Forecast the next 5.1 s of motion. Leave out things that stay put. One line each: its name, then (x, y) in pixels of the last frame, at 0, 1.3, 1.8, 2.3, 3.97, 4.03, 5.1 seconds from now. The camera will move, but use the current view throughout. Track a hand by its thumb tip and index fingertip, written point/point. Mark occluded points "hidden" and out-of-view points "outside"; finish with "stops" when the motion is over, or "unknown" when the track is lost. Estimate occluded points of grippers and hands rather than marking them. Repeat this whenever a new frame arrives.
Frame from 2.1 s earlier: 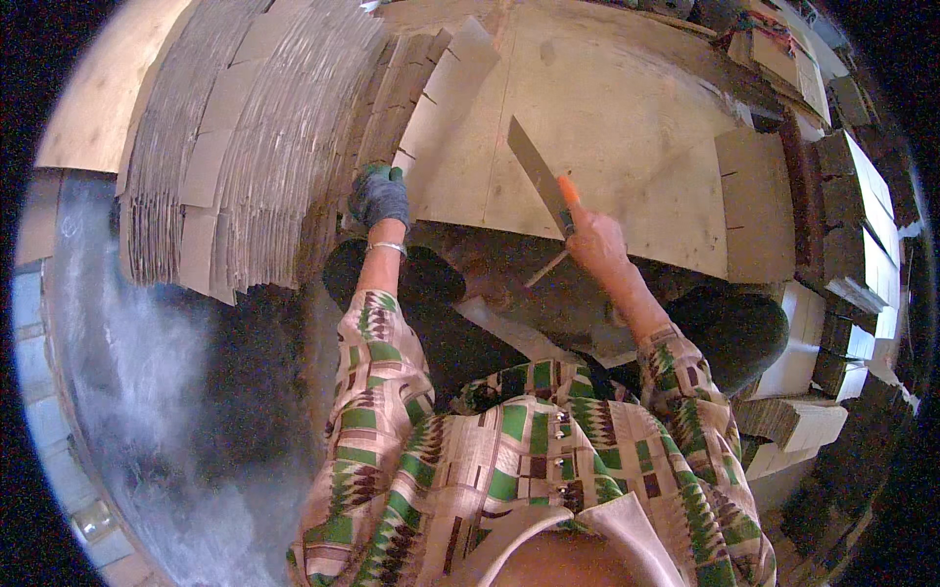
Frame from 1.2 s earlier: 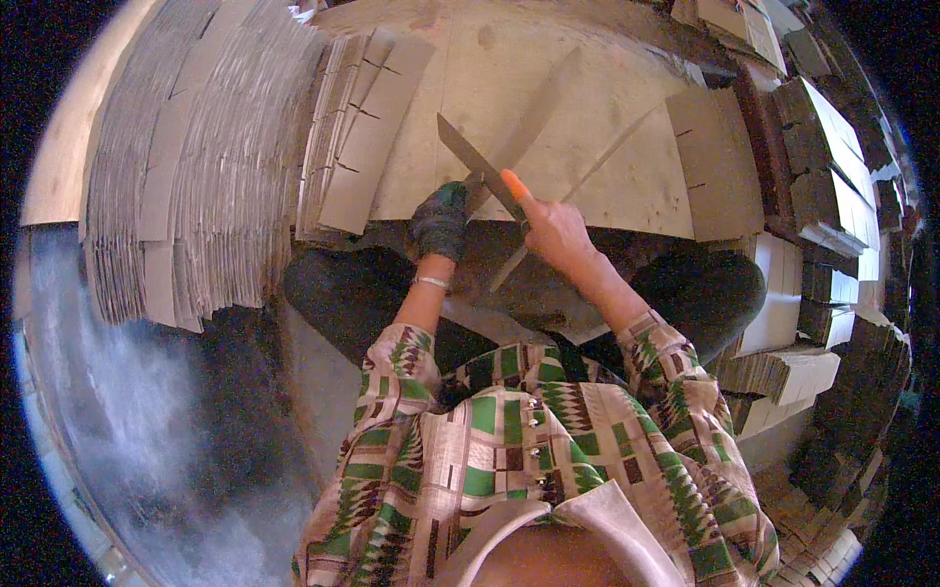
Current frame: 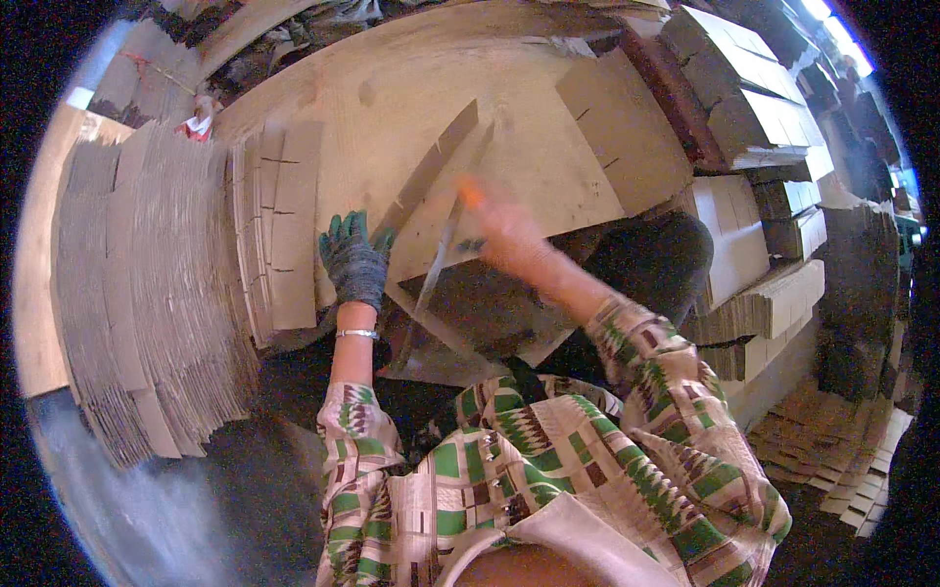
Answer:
short slotted cardboard strip: (416, 311) (339, 266) (339, 266) (339, 266) (339, 266) (339, 266) (320, 354)
long slotted cardboard strip: (445, 247) (461, 206) (445, 242) (445, 242) (458, 226) (451, 226) (327, 217)
long slotted cardboard strip: (411, 194) (394, 213) (418, 181) (420, 181) (396, 204) (396, 204) (341, 181)
short slotted cardboard strip: (624, 132) (454, 144) (449, 155) (452, 169) (472, 153) (472, 153) (331, 135)
short slotted cardboard strip: hidden hidden hidden (618, 136) (423, 187) (418, 188) (346, 217)
left hand: (388, 235)/(363, 215) (470, 213)/(463, 213) (410, 185)/(408, 192) (417, 182)/(415, 191) (440, 247)/(439, 249) (440, 248)/(439, 249) (345, 241)/(345, 244)
right hand: (491, 228)/(471, 185) (504, 204)/(489, 152) (508, 219)/(488, 164) (511, 226)/(482, 172) (482, 235)/(454, 191) (481, 236)/(451, 194) (382, 232)/(368, 235)

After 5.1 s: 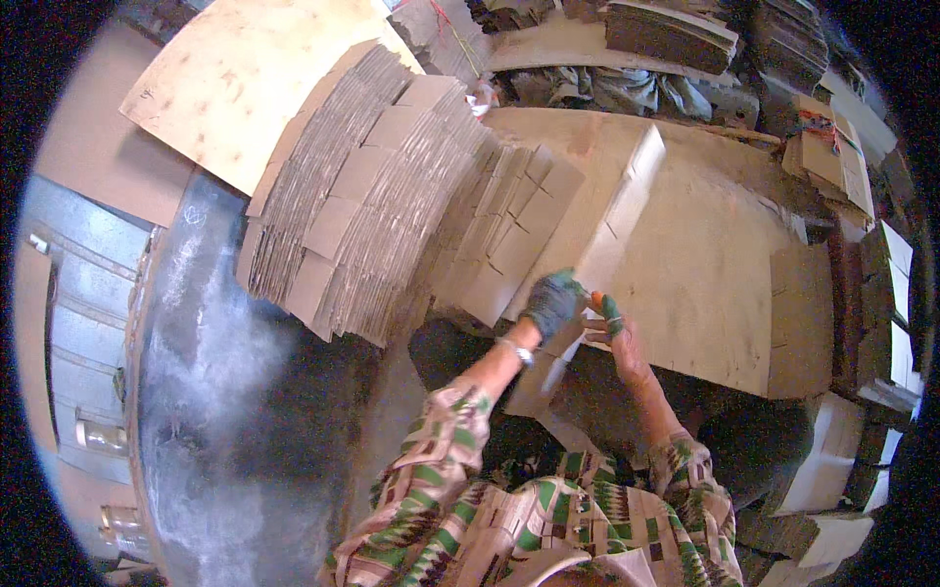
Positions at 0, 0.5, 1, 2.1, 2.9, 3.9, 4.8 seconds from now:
long slotted cardboard strip: (595, 264) (291, 105) hidden hidden hidden hidden hidden
long slotted cardboard strip: (605, 242) (298, 94) hidden hidden hidden hidden hidden
short slotted cardboard strip: hidden hidden (800, 321) (625, 279) (621, 269) (600, 267) (609, 296)
long slotted cardboard strip: hidden hidden hidden (679, 289) (679, 289) (658, 310) (679, 323)
long slotted cardboard strip: hidden hidden hidden hidden (520, 225) (547, 214) (637, 274)
left hand: (581, 288)/(578, 289) (284, 130)/(274, 119) (494, 252)/(456, 206) (616, 329)/(612, 328) (498, 274)/(482, 247) (509, 246)/(504, 251) (595, 305)/(589, 304)
right hand: (616, 302)/(599, 296) (618, 358)/(615, 348) (750, 347)/(770, 311) (655, 349)/(652, 300) (650, 314)/(648, 267) (626, 327)/(626, 275) (631, 345)/(622, 302)

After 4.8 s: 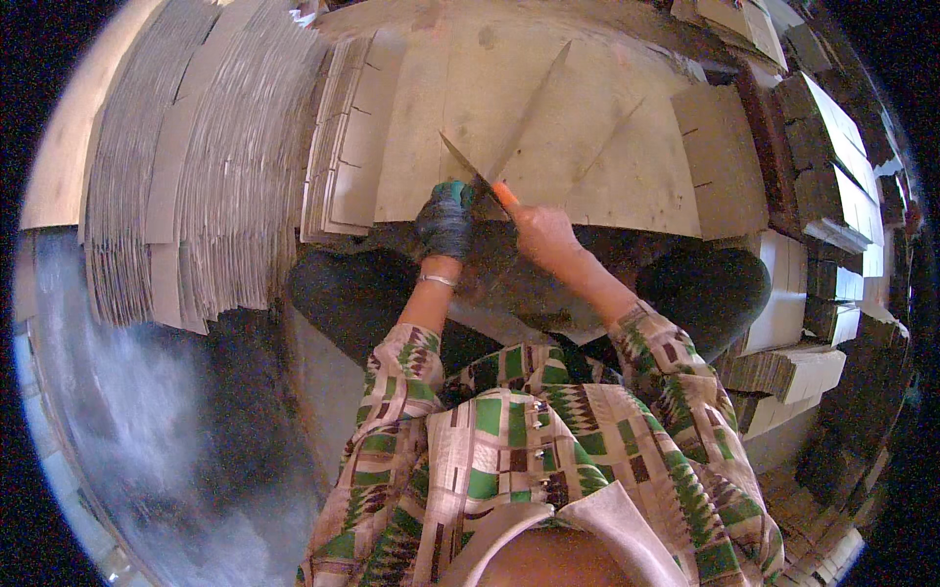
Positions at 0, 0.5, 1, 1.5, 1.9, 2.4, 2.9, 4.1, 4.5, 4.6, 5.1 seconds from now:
short slotted cardboard strip: (482, 179) (506, 214) (496, 252) (458, 190) stops
long slotted cardboard strip: (573, 188) (565, 192) (536, 190) (525, 185) (536, 182) (541, 188) (541, 188) (533, 189) (541, 189) (545, 186) (533, 193)
long slotted cardboard strip: (507, 147) (519, 127) (510, 140) (482, 154) (482, 154) (479, 157) (506, 131) (491, 143) stops
short slotted cardboard strip: hidden hidden (726, 160) (714, 160) (608, 86) (579, 102) (562, 123) (589, 130) stops
short slotted cardboard strip: hidden hidden hidden hidden hidden hidden (717, 160) (549, 133) (705, 133) (713, 149) (530, 142)
left hand: (469, 193)/(461, 194) (489, 163)/(474, 158) (488, 174)/(460, 135) (548, 167)/(538, 162) (552, 173)/(544, 175) (535, 135)/(520, 123) (511, 127)/(506, 134) (505, 210)/(500, 209) (513, 207)/(503, 210) (514, 206)/(505, 209) (516, 207)/(510, 208)
right hand: (523, 225)/(499, 181) (568, 208)/(555, 185) (651, 181)/(660, 145) (736, 194)/(741, 177) (636, 165)/(648, 113) (601, 177)/(606, 128) (596, 185)/(580, 133) (594, 195)/(594, 143) (713, 182)/(724, 149) (722, 183)/(732, 159) (573, 208)/(564, 151)

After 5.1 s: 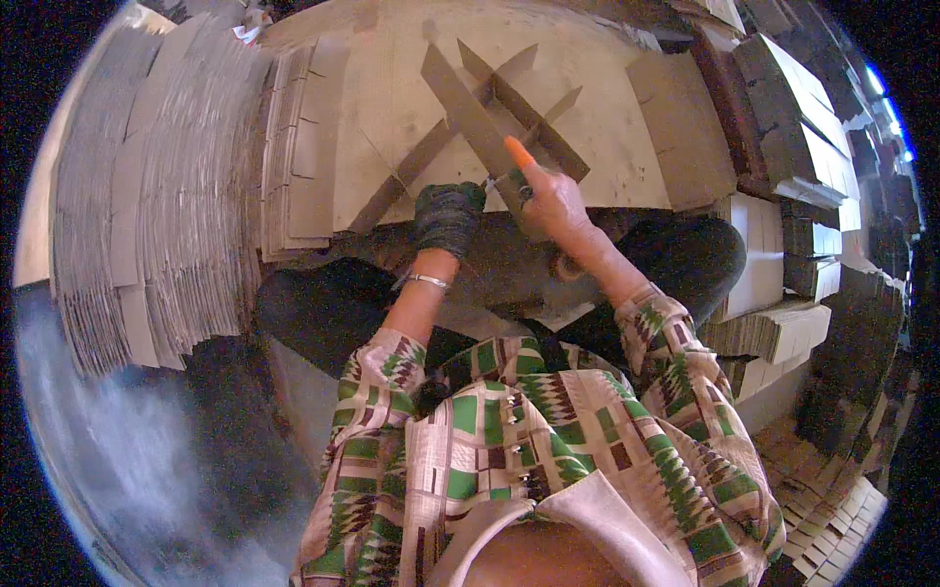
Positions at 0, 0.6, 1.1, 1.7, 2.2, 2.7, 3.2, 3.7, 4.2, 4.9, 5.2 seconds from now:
short slotted cardboard strip: (411, 198) (411, 198) (424, 224) (469, 239) hidden hidden hidden hidden hidden hidden hidden
long slotted cardboard strip: (489, 183) (491, 184) (472, 194) (500, 151) (68, 117) (72, 197) hidden hidden hidden hidden hidden
long slotted cardboard strip: (426, 150) (426, 150) (434, 135) (482, 132) (78, 103) (75, 188) hidden hidden hidden hidden hidden
short slotted cardboard strip: (523, 112) (523, 112) (512, 106) (521, 88) hidden hidden hidden hidden hidden hidden hidden
short slotted cardboard strip: (479, 132) (455, 133) (449, 135) (512, 159) hidden hidden hidden hidden hidden hidden hidden
short slotted cardboard strip: hidden hidden hidden hidden hidden (697, 121) (679, 119) (391, 103) (411, 151) (334, 131) (404, 163)
long slotted cardboard strip: hidden hidden hidden hidden hidden hidden (292, 146) (400, 173) (477, 134) (445, 140) (508, 150)
long slotted cardboard strip: hidden hidden hidden hidden hidden hidden hidden hidden (300, 156) (344, 138) (455, 129)
left hand: (474, 199)/(469, 201) (477, 199)/(474, 201) (418, 154)/(412, 154) (470, 190)/(465, 172) (100, 130)/(90, 107) (94, 174)/(63, 181) (295, 215)/(276, 209) (383, 201)/(380, 197) (371, 193)/(320, 176) (340, 186)/(334, 180) (406, 187)/(403, 182)
right hand: (532, 193)/(515, 137) (510, 194)/(486, 145) (501, 193)/(477, 149) (535, 176)/(537, 143) (467, 170)/(464, 167) (528, 185)/(523, 163) (705, 161)/(710, 143) (490, 182)/(477, 118) (496, 198)/(471, 142) (448, 183)/(412, 125) (474, 203)/(440, 162)

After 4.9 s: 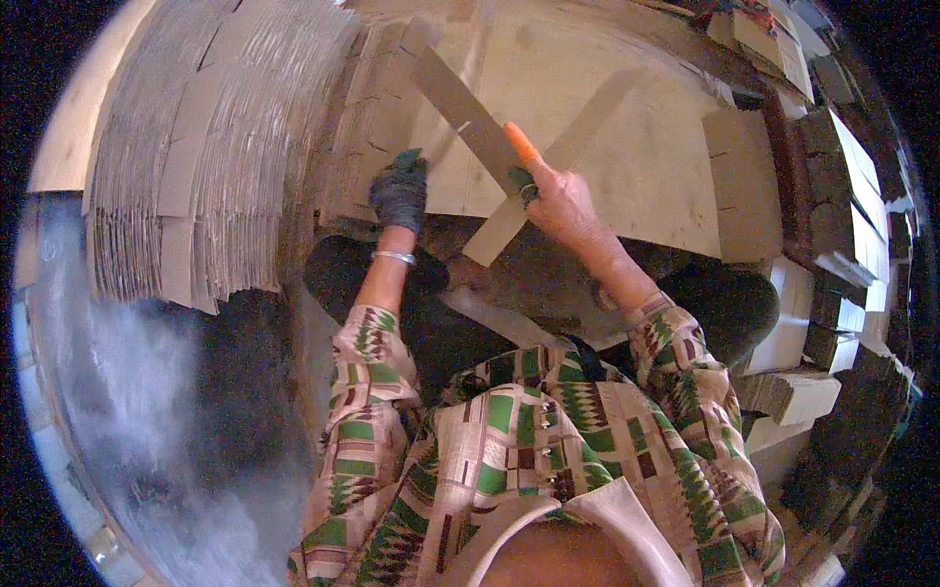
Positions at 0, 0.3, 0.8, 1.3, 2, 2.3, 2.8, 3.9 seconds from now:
short slotted cardboard strip: (473, 125) (516, 169) (552, 211) (545, 256) (513, 202) stops
long slotted cardboard strip: (558, 158) (602, 180) (583, 199) (583, 199) (560, 183) (569, 177) (556, 192) (571, 196)
long slotted cardboard strip: (441, 117) (550, 139) (559, 137) (537, 135) (502, 152) (502, 152) (524, 136) (520, 146)
short slotted cardboard strip: hidden hidden hidden (741, 179) (618, 105) (592, 122) (587, 121) (592, 139)
left hand: (426, 163)/(420, 154) (491, 181)/(487, 175) (517, 152)/(504, 145) (508, 160)/(490, 129) (567, 173)/(560, 173) (575, 174)/(565, 172) (535, 130)/(529, 136) (584, 192)/(575, 194)
right hand: (537, 192)/(520, 129) (551, 214)/(530, 168) (595, 200)/(581, 178) (678, 187)/(687, 163) (651, 183)/(666, 133) (612, 183)/(618, 139) (608, 178)/(611, 137) (619, 181)/(611, 142)

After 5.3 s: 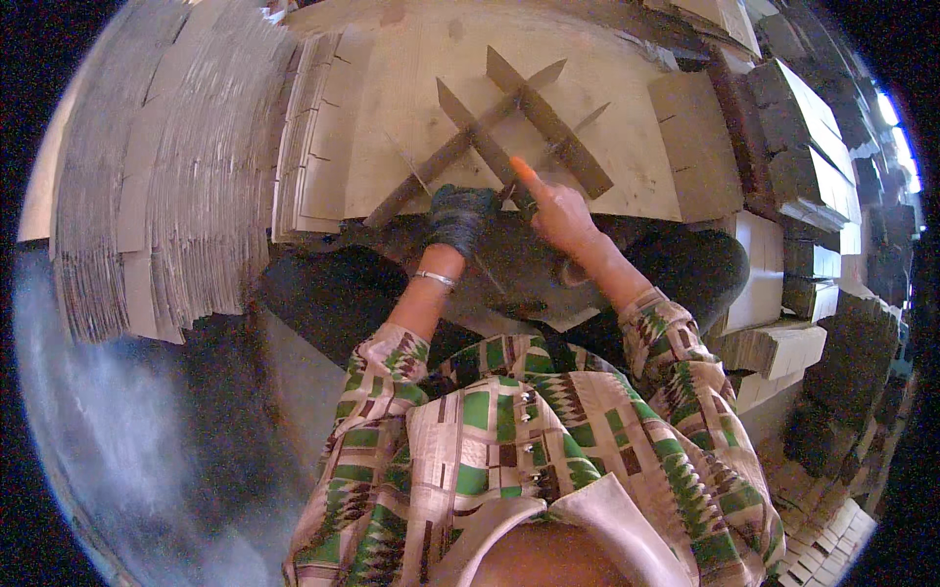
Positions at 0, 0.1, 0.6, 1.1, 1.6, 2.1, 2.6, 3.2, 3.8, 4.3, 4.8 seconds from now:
long slotted cardboard strip: (511, 188) (510, 186) (533, 169) (161, 63) hidden hidden hidden hidden hidden hidden hidden
long slotted cardboard strip: (452, 150) (452, 150) (524, 160) (167, 51) hidden hidden hidden hidden hidden hidden hidden
short slotted cardboard strip: (485, 147) (481, 145) (534, 172) hidden hidden hidden hidden hidden hidden hidden hidden
short slotted cardboard strip: hidden hidden hidden hidden (695, 152) (686, 146) (540, 140) (472, 136) (472, 142) (413, 124) (458, 150)
long slotted cardboard strip: hidden hidden hidden hidden (344, 132) (327, 141) (334, 134) (341, 124) (351, 122) (352, 149) (514, 141)
left hand: (491, 203)/(485, 203) (498, 202)/(490, 202) (513, 190)/(492, 171) (176, 93)/(165, 73) (235, 128)/(191, 116) (313, 184)/(304, 190) (313, 179)/(300, 177) (324, 181)/(312, 185) (323, 171)/(313, 169) (348, 175)/(345, 167) (468, 199)/(456, 188)
right hand: (535, 207)/(516, 154) (535, 208)/(514, 158) (548, 186)/(549, 164) (510, 182)/(504, 179) (587, 186)/(590, 156) (720, 182)/(722, 164) (580, 196)/(575, 154) (521, 195)/(512, 142) (524, 199)/(511, 150) (493, 184)/(471, 128) (517, 209)/(492, 163)

